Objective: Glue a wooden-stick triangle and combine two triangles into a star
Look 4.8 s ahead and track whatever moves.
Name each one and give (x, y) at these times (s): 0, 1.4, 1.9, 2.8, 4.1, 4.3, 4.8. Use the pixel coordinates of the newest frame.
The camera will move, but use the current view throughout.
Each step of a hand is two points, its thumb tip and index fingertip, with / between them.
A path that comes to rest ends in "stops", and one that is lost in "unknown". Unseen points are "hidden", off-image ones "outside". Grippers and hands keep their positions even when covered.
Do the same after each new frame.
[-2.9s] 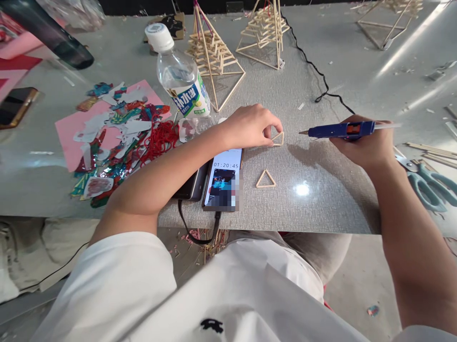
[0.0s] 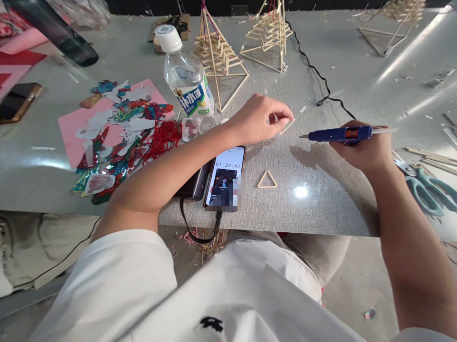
small wooden-stick triangle: (286, 123) (273, 140) (276, 141) (278, 141) (278, 146) stops
left hand: (286, 121)/(291, 123) (274, 141)/(269, 141) (274, 140)/(273, 140) stops

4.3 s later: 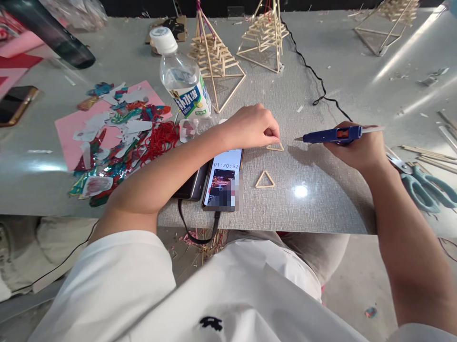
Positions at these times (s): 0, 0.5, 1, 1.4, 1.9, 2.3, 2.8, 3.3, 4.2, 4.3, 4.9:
small wooden-stick triangle: (276, 145) (275, 144) (274, 147) (275, 147) (273, 148) (274, 148) (270, 155) (287, 138) (288, 130) (294, 130) (297, 133)
blue hot glue gun: (333, 136) (333, 136) (333, 136) (333, 136) (332, 137) (333, 136) (332, 137) (330, 138) (332, 144) (331, 146) (325, 150)
left hand: (273, 140)/(275, 142) (271, 138)/(273, 142) (270, 139)/(275, 145) (272, 144)/(274, 146) (271, 143)/(274, 146) (272, 144)/(274, 147) (267, 149)/(277, 146) (289, 136)/(285, 134) (283, 129)/(281, 127) (285, 130)/(283, 128) (291, 137)/(289, 133)
right hand: (325, 143)/(333, 140) (324, 144)/(333, 139) (325, 144)/(332, 140) (325, 144)/(332, 140) (324, 145)/(331, 141) (325, 144)/(331, 140) (324, 144)/(331, 141) (324, 144)/(329, 141) (319, 146)/(323, 145) (318, 148)/(322, 146) (317, 149)/(320, 149)

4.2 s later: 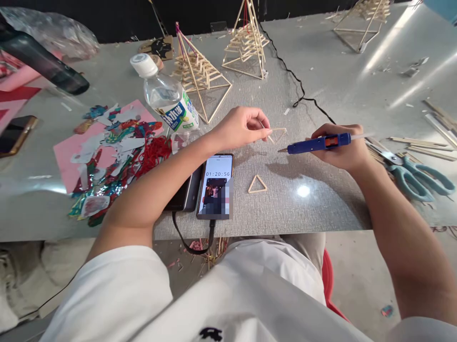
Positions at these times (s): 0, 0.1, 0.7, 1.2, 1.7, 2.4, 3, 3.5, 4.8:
small wooden-stick triangle: (276, 134) (280, 133) (283, 137) (271, 130) (262, 137) (275, 127) stops
blue hot glue gun: (320, 143) (319, 146) (314, 150) (328, 144) (326, 144) (329, 135) (330, 138) (315, 144) (316, 144)
left hand: (270, 134)/(268, 132) (272, 135)/(270, 133) (277, 141)/(276, 137) (266, 130)/(261, 134) (256, 138)/(257, 137) (274, 135)/(271, 127) (273, 134)/(270, 124) (274, 137)/(275, 128) (275, 135)/(277, 121)
right hand: (308, 147)/(312, 145) (307, 148)/(311, 146) (305, 149)/(309, 149) (317, 137)/(323, 139) (313, 138)/(321, 142) (321, 130)/(323, 122) (327, 132)/(321, 126) (320, 140)/(314, 134) (318, 134)/(316, 134)

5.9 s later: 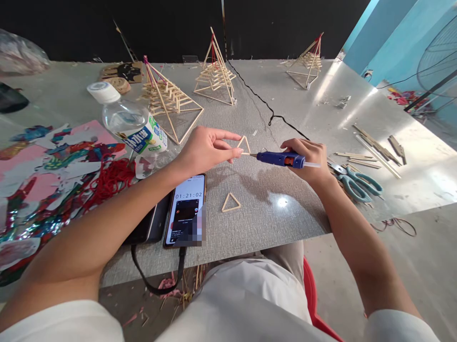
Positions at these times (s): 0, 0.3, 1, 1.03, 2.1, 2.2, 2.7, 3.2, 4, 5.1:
small wooden-stick triangle: (243, 147) (244, 148) (245, 149) (245, 148) (244, 169) stops
left hand: (245, 152)/(242, 140) (244, 153)/(243, 141) (245, 154)/(244, 142) (245, 155)/(244, 142) (243, 164)/(246, 169) (242, 164)/(246, 168) (244, 163)/(247, 168) stops
right hand: (281, 152)/(281, 151) (283, 152)/(282, 152) (280, 153)/(281, 152) (280, 153)/(281, 152) (280, 164)/(277, 159) stops

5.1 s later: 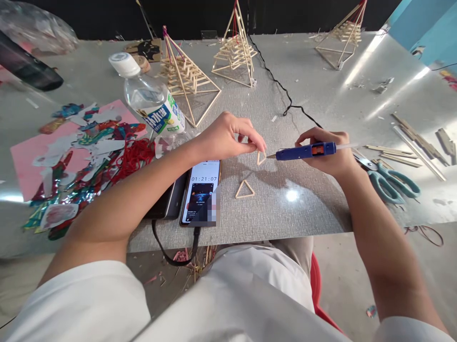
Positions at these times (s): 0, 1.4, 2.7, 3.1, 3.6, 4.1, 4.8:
small wooden-stick triangle: (261, 157) (261, 157) (262, 150) (263, 155) (273, 149) (278, 148) (278, 147)
blue hot glue gun: (306, 151) (308, 150) (307, 139) (301, 138) (292, 144) (280, 145) (280, 145)
left hand: (264, 148)/(264, 153) (269, 149)/(264, 154) (252, 146)/(260, 147) (258, 154)/(262, 153) (271, 149)/(267, 145) (275, 145)/(266, 142) (268, 150)/(271, 149)
right hand: (300, 152)/(297, 147) (301, 150)/(298, 146) (307, 141)/(310, 137) (310, 148)/(308, 128) (305, 150)/(297, 138) (268, 165)/(270, 157) (276, 156)/(277, 153)

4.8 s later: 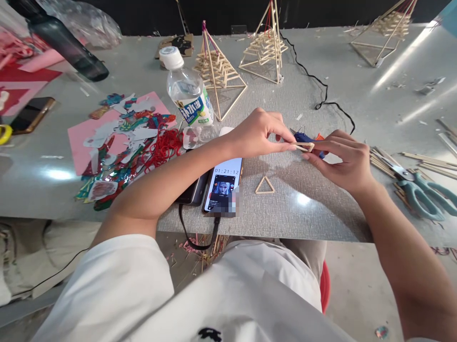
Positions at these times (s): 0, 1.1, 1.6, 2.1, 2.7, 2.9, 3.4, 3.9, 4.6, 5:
small wooden-stick triangle: (304, 146) (308, 144) (307, 143) (309, 141) (311, 139) (309, 139) (306, 146) stops
left hand: (294, 148)/(297, 148) (293, 146)/(295, 145) (293, 142)/(295, 140) (293, 141)/(293, 139) (296, 139)/(297, 139) (295, 139)/(296, 139) (292, 143)/(293, 148) (291, 144)/(290, 150) (294, 143)/(295, 147) (294, 141)/(296, 146)
right hand: (302, 155)/(303, 152) (305, 157)/(302, 154) (303, 158)/(305, 149) (309, 154)/(309, 152) (310, 149)/(308, 148) (310, 149)/(316, 124) (309, 153)/(308, 144) (312, 150)/(309, 150) (312, 147)/(313, 142) (312, 151)/(313, 151)

